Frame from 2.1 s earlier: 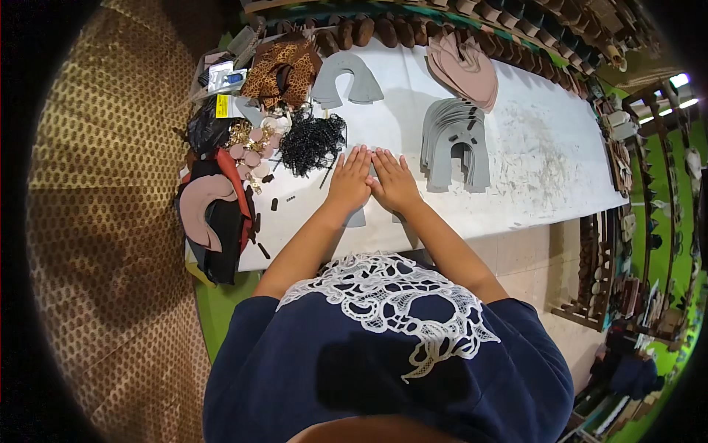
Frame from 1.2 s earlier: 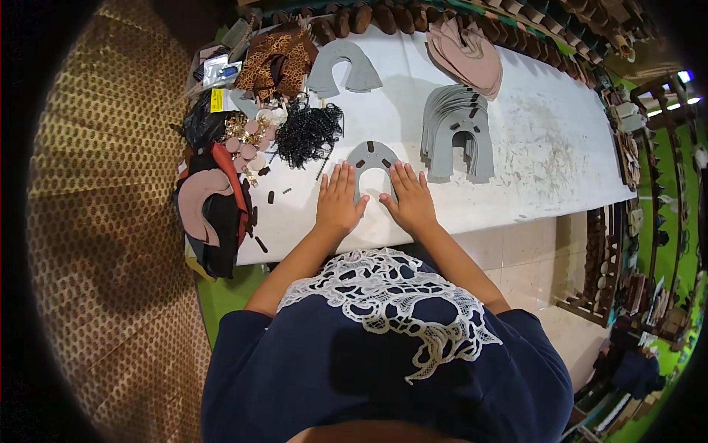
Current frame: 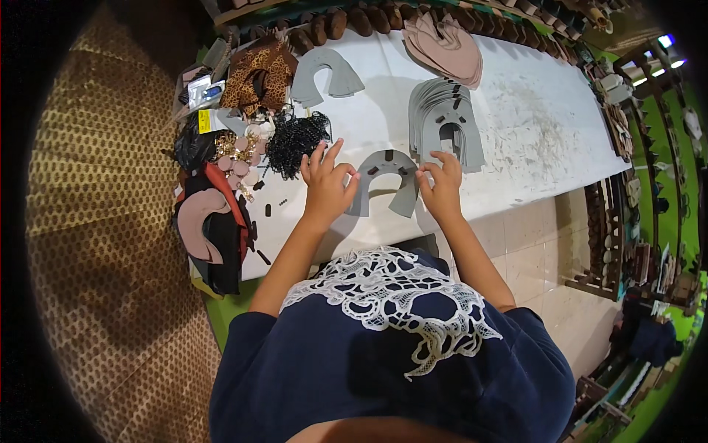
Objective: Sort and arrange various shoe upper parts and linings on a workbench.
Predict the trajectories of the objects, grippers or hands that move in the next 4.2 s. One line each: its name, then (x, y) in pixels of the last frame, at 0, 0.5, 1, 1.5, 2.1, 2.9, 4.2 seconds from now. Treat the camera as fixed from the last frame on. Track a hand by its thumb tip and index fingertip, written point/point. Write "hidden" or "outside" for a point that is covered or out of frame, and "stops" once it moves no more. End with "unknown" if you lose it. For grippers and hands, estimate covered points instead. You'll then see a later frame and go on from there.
gray U-shaped shoe upper with three dark tabs: (388, 165) (423, 162) (461, 149) (448, 116) (445, 112) (450, 116) (450, 116)
left hand: (355, 176)/(350, 176) (389, 171)/(383, 173) (426, 165)/(420, 165) (416, 127)/(412, 128) (436, 141)/(434, 110) (385, 132)/(379, 112) (298, 97)/(298, 96)
right hand: (419, 175)/(422, 172) (449, 175)/(452, 172) (483, 165)/(484, 163) (467, 127)/(468, 126) (438, 143)/(441, 112) (424, 143)/(420, 120) (358, 90)/(358, 89)

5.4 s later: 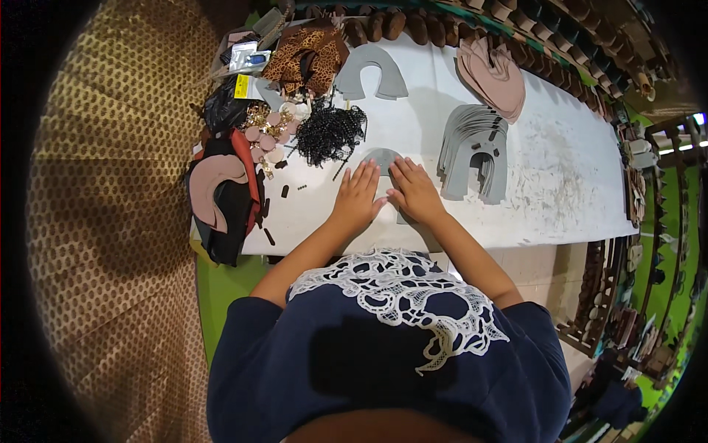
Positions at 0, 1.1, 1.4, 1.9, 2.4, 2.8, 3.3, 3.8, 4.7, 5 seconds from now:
gray U-shaped shoe upper with slots: (383, 158) (385, 161) (385, 161) (385, 161) (385, 161) (385, 161) (387, 162) (387, 162) (394, 170) (396, 175)
small dark strip: hidden hidden (269, 185) (330, 188) (379, 178) (388, 176) (394, 175) (394, 172) (401, 173) (404, 176)
left hand: (384, 200)/(378, 169) (335, 235)/(330, 231) (333, 239)/(329, 233) (319, 191)/(318, 179) (370, 183)/(370, 181) (383, 184)/(381, 181) (377, 172)/(373, 156) (377, 168)/(368, 152) (388, 177)/(382, 172) (387, 186)/(387, 176)
right hand: (389, 192)/(392, 169) (283, 203)/(277, 197) (279, 201)/(274, 195) (342, 191)/(340, 183) (382, 183)/(382, 175) (392, 180)/(391, 177) (399, 175)/(401, 173) (397, 174)/(400, 169) (391, 190)/(395, 178) (396, 194)/(400, 182)

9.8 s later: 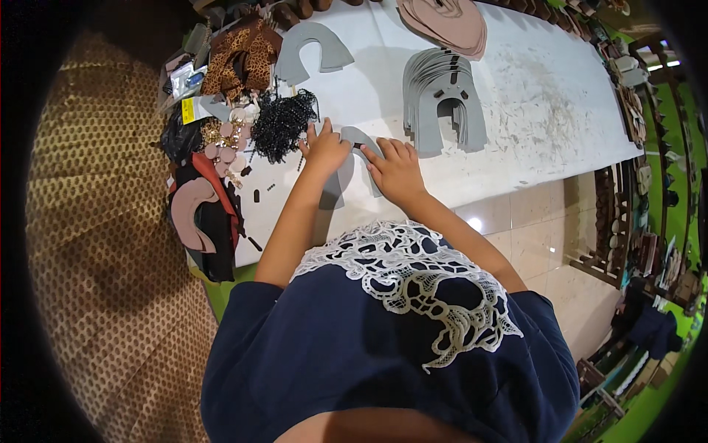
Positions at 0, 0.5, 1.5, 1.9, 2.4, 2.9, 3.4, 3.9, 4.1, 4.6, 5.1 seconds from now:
small dark strip: hidden hidden hidden hidden hidden hidden (246, 201) (250, 201) (251, 201) (292, 173) (336, 152)
left hand: (350, 142)/(340, 142) (339, 137)/(334, 123) (335, 163)/(316, 145) (322, 167)/(313, 163) (265, 194)/(256, 189) (244, 214)/(236, 202) (232, 219)/(219, 207) (239, 209)/(233, 201) (236, 205)/(231, 198) (294, 178)/(290, 175) (332, 157)/(328, 157)
right hand: (373, 167)/(367, 148) (373, 165)/(372, 145) (375, 162)/(374, 144) (368, 161)/(369, 145) (327, 175)/(320, 166) (281, 180)/(273, 173) (253, 196)/(246, 193) (259, 195)/(252, 187) (258, 195)/(253, 187) (301, 184)/(303, 177) (362, 161)/(362, 154)

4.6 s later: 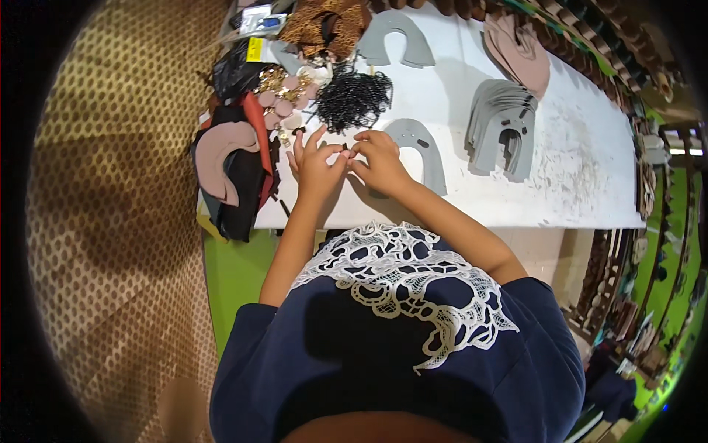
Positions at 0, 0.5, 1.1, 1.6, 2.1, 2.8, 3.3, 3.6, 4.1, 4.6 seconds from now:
gray U-shaped shoe upper with slots: (408, 132) (407, 133) (402, 133) (398, 134) (394, 133) (389, 134) (395, 138) (392, 147) (391, 142) (387, 137)
small dark strip: (345, 150) (392, 143) (384, 143) (390, 144) (391, 143) hidden hidden hidden hidden (386, 142)
left hand: (346, 155)/(341, 151) (387, 147)/(382, 145) (390, 146)/(383, 145) (390, 150)/(387, 145) (391, 150)/(388, 147) (390, 155)/(389, 142) (391, 165)/(383, 155) (390, 169)/(381, 159) (389, 166)/(382, 147) (388, 164)/(381, 140)
right hand: (352, 162)/(356, 157) (416, 160)/(417, 153) (411, 151)/(413, 143) (410, 138)/(413, 121) (401, 138)/(403, 127) (389, 139)/(392, 131) (384, 128)/(383, 113) (396, 142)/(391, 139) (394, 140)/(393, 138) (399, 133)/(398, 133)

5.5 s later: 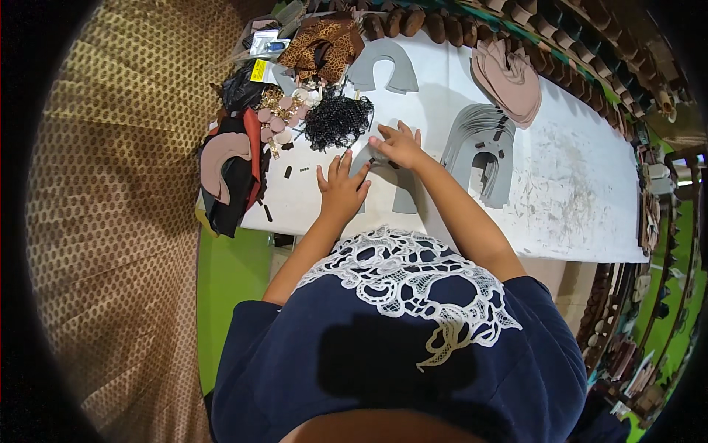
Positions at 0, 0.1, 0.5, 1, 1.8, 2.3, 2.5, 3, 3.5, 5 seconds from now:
gray U-shaped shoe upper with slots: (373, 155) (372, 154) (375, 153) (382, 153) (381, 153) (380, 152) (379, 152) (380, 152) (379, 152) (482, 148)
right hand: (368, 142)/(378, 148) (367, 152)/(381, 154) (380, 155)/(385, 147) (404, 148)/(403, 142) (397, 184)/(399, 166) (393, 187)/(397, 166) (395, 184)/(398, 162) (397, 182)/(398, 164) (399, 164)/(402, 159) (474, 169)/(494, 148)

